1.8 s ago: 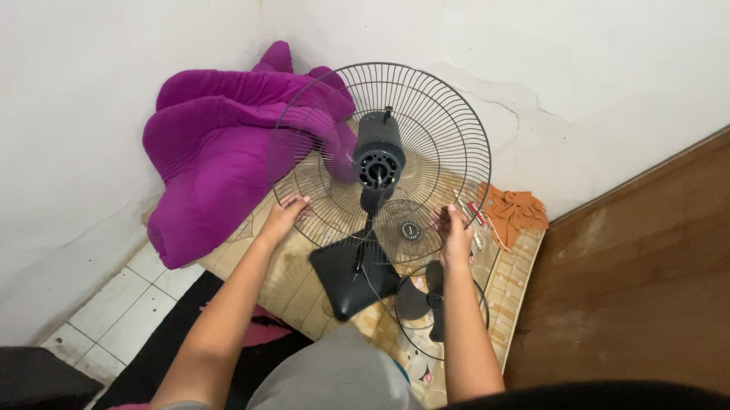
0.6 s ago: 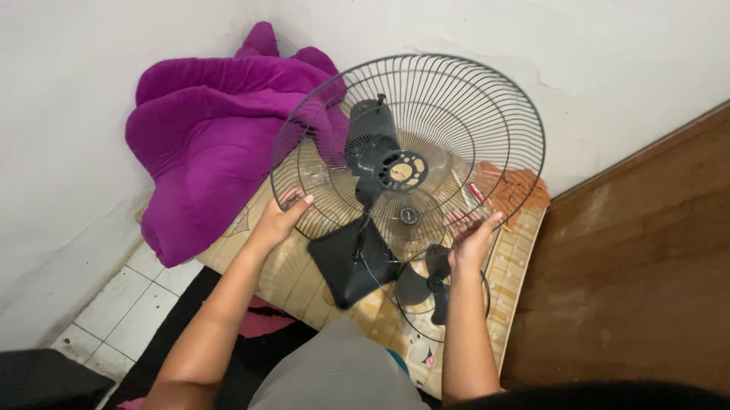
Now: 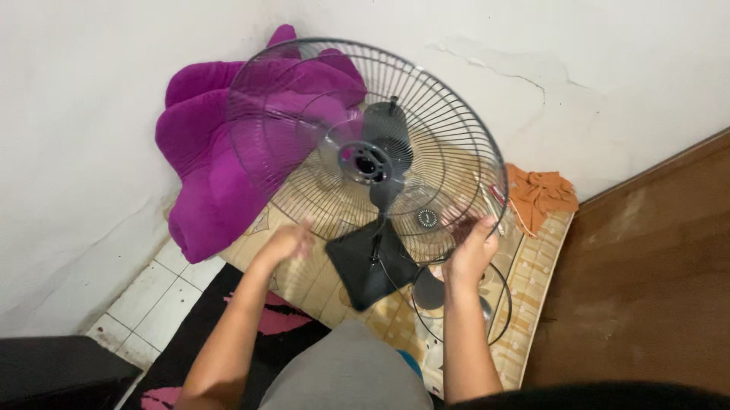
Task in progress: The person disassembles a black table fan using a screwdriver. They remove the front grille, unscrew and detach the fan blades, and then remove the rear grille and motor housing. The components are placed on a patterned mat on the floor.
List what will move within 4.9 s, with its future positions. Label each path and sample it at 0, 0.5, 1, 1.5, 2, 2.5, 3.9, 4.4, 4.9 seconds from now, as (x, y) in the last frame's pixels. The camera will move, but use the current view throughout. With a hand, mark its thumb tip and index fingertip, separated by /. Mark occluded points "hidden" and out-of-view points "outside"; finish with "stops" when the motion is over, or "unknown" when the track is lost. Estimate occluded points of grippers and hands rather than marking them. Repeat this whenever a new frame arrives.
black wire rear fan grille: (365, 159) (293, 168) (254, 197) (245, 203) (241, 226) (258, 221) (270, 219) stops
left hand: (308, 219)/(308, 243) (317, 194)/(307, 178) (270, 185)/(291, 178) (228, 207)/(249, 192) (212, 237)/(232, 233) (238, 232)/(260, 230) (260, 216)/(282, 219) (249, 221)/(279, 232) (252, 225)/(282, 225)
right hand: (491, 220)/(468, 212) (425, 211)/(410, 203) (334, 280)/(354, 236) (321, 319)/(332, 259) (356, 241)/(360, 212) (310, 258)/(314, 224) (296, 246)/(302, 187) (373, 167)/(351, 163) (339, 197)/(345, 196)

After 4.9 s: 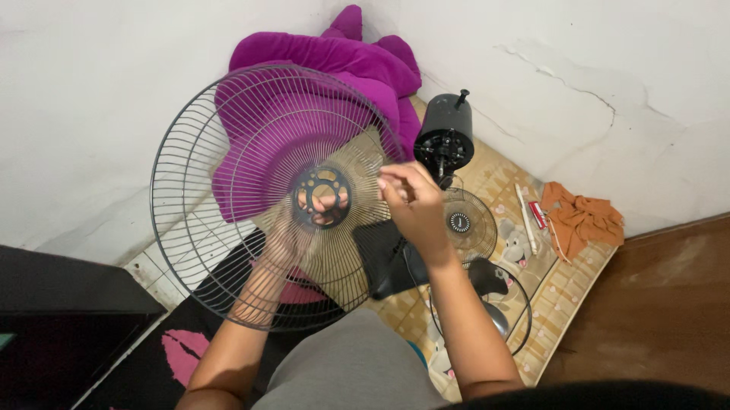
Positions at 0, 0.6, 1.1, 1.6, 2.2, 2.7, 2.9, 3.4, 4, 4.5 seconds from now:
black wire rear fan grille: (313, 196) (313, 189) (301, 186) (299, 165) (390, 210) (435, 280) (450, 339) (487, 364) (482, 333) (486, 330)
black fan motor on stand: (441, 165) (441, 165) (441, 165) (441, 165) (441, 165) (441, 165) (498, 228) (503, 237) (516, 229) (494, 213)
left hand: (294, 195)/(321, 200) (294, 190)/(317, 187) (292, 179)/(319, 186) (309, 176)/(309, 179) (397, 235)/(395, 211) (403, 189)/(405, 183) (433, 148)/(431, 114) (445, 168)/(427, 134) (451, 162)/(434, 133) (436, 129)/(422, 128)
right hand: (382, 183)/(388, 183) (327, 234)/(334, 201) (352, 226)/(362, 224) (352, 283)/(373, 254) (457, 279)/(454, 282) (513, 329)/(515, 335) (502, 341)/(509, 345) (513, 360)/(515, 372) (500, 351)/(491, 364) (489, 351)/(472, 362)

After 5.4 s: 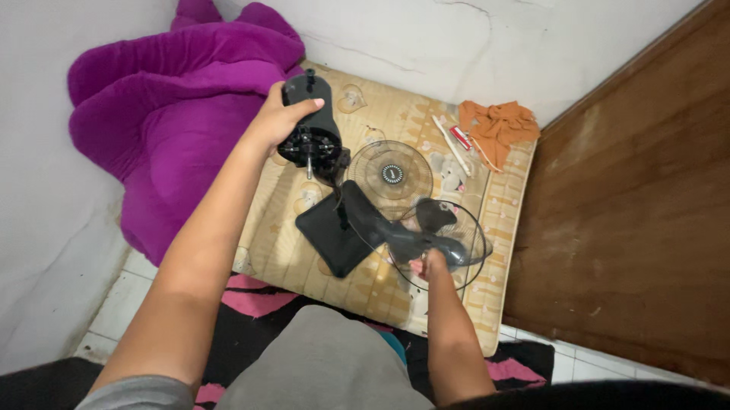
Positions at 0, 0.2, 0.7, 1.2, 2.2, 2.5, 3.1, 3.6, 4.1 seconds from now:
black wire rear fan grille: (428, 241) (428, 216) (394, 236) stops
black fan motor on stand: (323, 159) (316, 163) (318, 165) (323, 175) (324, 175) (314, 167) (310, 156) stops
left hand: (317, 103)/(300, 88) (311, 106)/(296, 91) (311, 105)/(282, 81) (303, 123)/(294, 102) (300, 121)/(293, 103) (274, 117)/(276, 107) (275, 134)/(269, 137) (274, 133)/(267, 140) (327, 174)/(315, 159)
right hand: (425, 246)/(407, 255) (425, 226)/(403, 242) (339, 141)/(344, 127) (305, 160)/(331, 113) (308, 156)/(332, 109) (328, 127)/(323, 124) (330, 121)/(337, 129) (325, 125)/(335, 136) (319, 119)/(330, 133)

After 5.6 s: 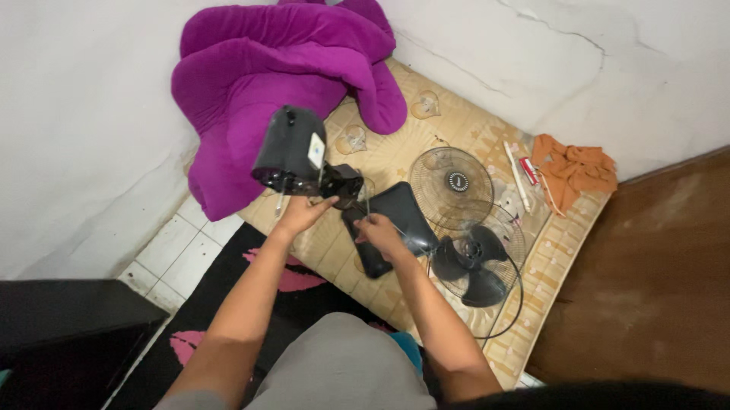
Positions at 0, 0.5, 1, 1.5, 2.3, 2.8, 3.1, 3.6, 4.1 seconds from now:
black fan motor on stand: (325, 182) (408, 201) (381, 197) (388, 217) (398, 201) (343, 167) (359, 173) (387, 178) (397, 161)
gray power cord: (368, 212) (402, 229) (396, 212) (408, 233) (398, 243) (376, 231) (397, 221) (414, 256) (442, 213)
left hand: (336, 201)/(330, 182) (392, 233)/(392, 213) (377, 218)/(375, 230) (379, 238)/(382, 242) (416, 215)/(410, 198) (361, 181)/(353, 165) (376, 192)/(368, 176) (395, 206)/(388, 204) (392, 215)/(385, 223)
right hand: (356, 220)/(358, 227) (424, 217)/(420, 222) (407, 237)/(404, 224) (366, 248)/(367, 241) (375, 259)/(376, 258) (345, 248)/(342, 263) (387, 223)/(381, 241) (450, 222)/(440, 222) (512, 190)/(505, 186)

